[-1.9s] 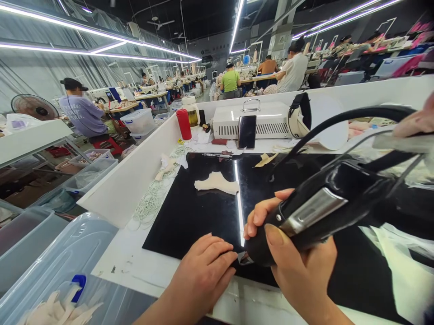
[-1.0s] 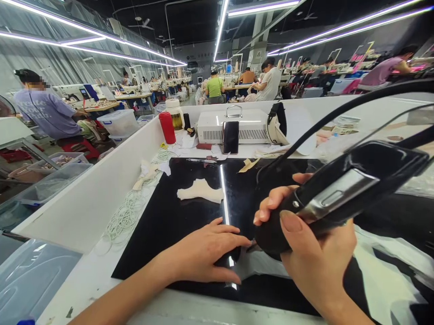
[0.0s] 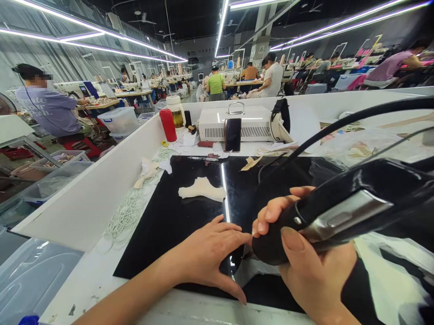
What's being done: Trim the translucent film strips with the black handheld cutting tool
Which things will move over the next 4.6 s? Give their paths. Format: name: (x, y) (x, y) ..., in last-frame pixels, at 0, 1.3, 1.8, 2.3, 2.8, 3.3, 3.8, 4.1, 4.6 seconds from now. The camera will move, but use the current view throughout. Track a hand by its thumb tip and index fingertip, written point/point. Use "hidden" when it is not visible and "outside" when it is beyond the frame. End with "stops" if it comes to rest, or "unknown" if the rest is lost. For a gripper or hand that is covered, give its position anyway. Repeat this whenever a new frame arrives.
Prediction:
black handheld cutting tool: (339, 213) hidden hidden (345, 217) (368, 223) (401, 243) (420, 258) (432, 264) outside
translucent film piece: (256, 269) (249, 255) (243, 251) (243, 253) (247, 264) (246, 254) (246, 243) stops
left hand: (253, 312)/(260, 243) (248, 295)/(244, 269) (231, 260)/(224, 253) (224, 238)/(227, 236) (232, 246)/(238, 240) (243, 284)/(247, 284) (254, 284)/(251, 281) (251, 278)/(254, 275) (239, 280)/(249, 265)

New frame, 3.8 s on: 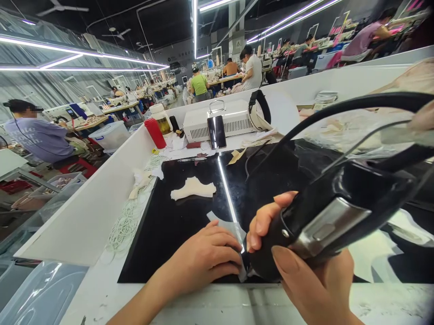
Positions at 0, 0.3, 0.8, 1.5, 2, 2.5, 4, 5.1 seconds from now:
black handheld cutting tool: (329, 221) (333, 224) (333, 223) (330, 216) (329, 217) (334, 220) (336, 222) (327, 203)
translucent film piece: (234, 235) (235, 235) (235, 236) (236, 239) (233, 236) (233, 234) (231, 234) (229, 246)
left hand: (243, 272)/(241, 269) (239, 266)/(243, 263) (230, 270)/(239, 255) (234, 279)/(246, 271) (229, 273)/(241, 262) (230, 271)/(240, 259) (240, 285)/(248, 268) (231, 269)/(235, 250)
right hand: (271, 237)/(280, 206) (275, 238)/(284, 205) (274, 242)/(284, 208) (256, 229)/(283, 210) (270, 230)/(283, 211) (271, 232)/(286, 205) (277, 234)/(289, 205) (273, 212)/(290, 190)

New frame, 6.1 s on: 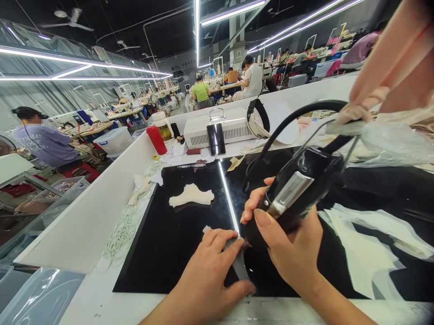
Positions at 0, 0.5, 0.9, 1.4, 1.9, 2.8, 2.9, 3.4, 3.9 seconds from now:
black handheld cutting tool: (293, 197) (295, 198) (301, 199) (298, 201) (303, 205) (302, 198) (303, 200) (306, 201) (302, 198)
translucent film piece: (237, 257) (237, 255) (236, 253) (236, 249) (236, 246) (239, 258) (240, 257) (241, 256) (241, 249)
left hand: (250, 286)/(250, 243) (247, 284)/(250, 242) (246, 280)/(250, 242) (247, 273)/(252, 238) (246, 270)/(248, 238) (237, 266)/(250, 257) (238, 267)/(253, 253) (238, 262)/(252, 248) (238, 274)/(252, 252)
right hand: (250, 207)/(267, 192) (250, 211)/(267, 194) (254, 213)/(270, 202) (252, 213)/(267, 198) (253, 217)/(266, 203) (255, 210)/(274, 194) (254, 212)/(273, 197) (257, 206)/(275, 194) (256, 208)/(274, 192)

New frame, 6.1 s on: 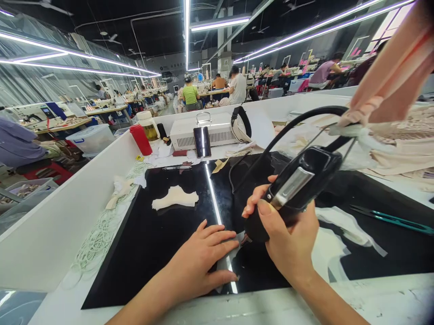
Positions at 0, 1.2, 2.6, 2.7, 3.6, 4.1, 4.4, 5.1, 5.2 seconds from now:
black handheld cutting tool: (293, 190) (308, 178) (315, 164) stops
translucent film piece: (228, 256) (229, 252) (228, 248) (226, 244) (177, 198) (177, 198) (174, 196) hidden hidden
left hand: (236, 283)/(241, 246) (249, 258)/(249, 228) (220, 239)/(220, 240) (219, 239)/(221, 241) (171, 199)/(171, 189) (171, 197)/(174, 190) (169, 196)/(172, 187) (241, 244)/(253, 245) (254, 252)/(267, 257)
right hand: (255, 197)/(270, 187) (267, 185)/(283, 180) unknown

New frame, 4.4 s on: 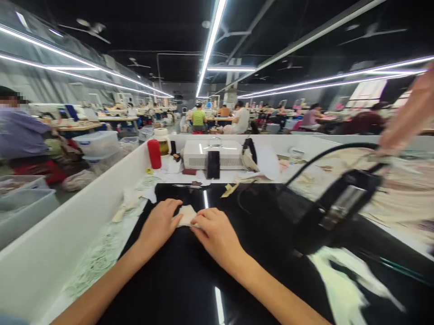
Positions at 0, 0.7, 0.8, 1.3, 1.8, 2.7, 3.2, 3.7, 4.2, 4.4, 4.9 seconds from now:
translucent film piece: hidden hidden hidden (341, 293) (350, 292) (415, 324) outside outside (258, 308) (257, 313) (241, 295)
left hand: (181, 214)/(184, 205) (262, 282)/(273, 285) (276, 294)/(289, 302) (304, 311)/(320, 317) (304, 307)/(318, 297) outside/(318, 283) (311, 283)/(315, 289) (305, 298)/(287, 290) (278, 294)/(264, 276) (278, 298)/(264, 286) (244, 276)/(230, 277)
right hand: (196, 228)/(193, 229) (344, 314)/(338, 311) (344, 312)/(336, 315) (334, 269)/(331, 267) (346, 272)/(340, 279) outside/(406, 303) outside (324, 316)/(308, 317) (276, 303)/(257, 274) (264, 312)/(254, 306) (267, 300)/(268, 312)

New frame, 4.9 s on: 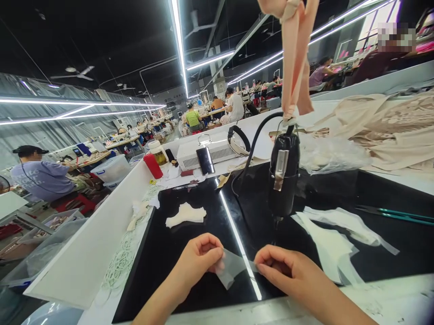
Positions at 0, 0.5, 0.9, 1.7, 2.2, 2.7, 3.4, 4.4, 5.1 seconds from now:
translucent film piece: (232, 267) (226, 264) (246, 285) (241, 258) (242, 256) (239, 255) (238, 255) hidden (207, 273)
translucent film piece: hidden hidden hidden (318, 212) (318, 212) (307, 211) (350, 206) (180, 269) (164, 251)
left hand: (229, 250)/(221, 255) (224, 248)/(217, 251) (235, 264)/(230, 268) (226, 263)/(232, 265) (225, 270)/(228, 273) (223, 270)/(232, 261) (224, 266)/(231, 268) (225, 274)/(226, 263) (207, 240)/(203, 251)
right hand: (255, 267)/(259, 277) (254, 275)/(255, 283) (246, 253)/(238, 257) (268, 256)/(261, 259) (323, 211)/(320, 212) (316, 214)/(319, 210) (355, 186)/(356, 182) (226, 251)/(228, 264) (223, 246)/(231, 257)

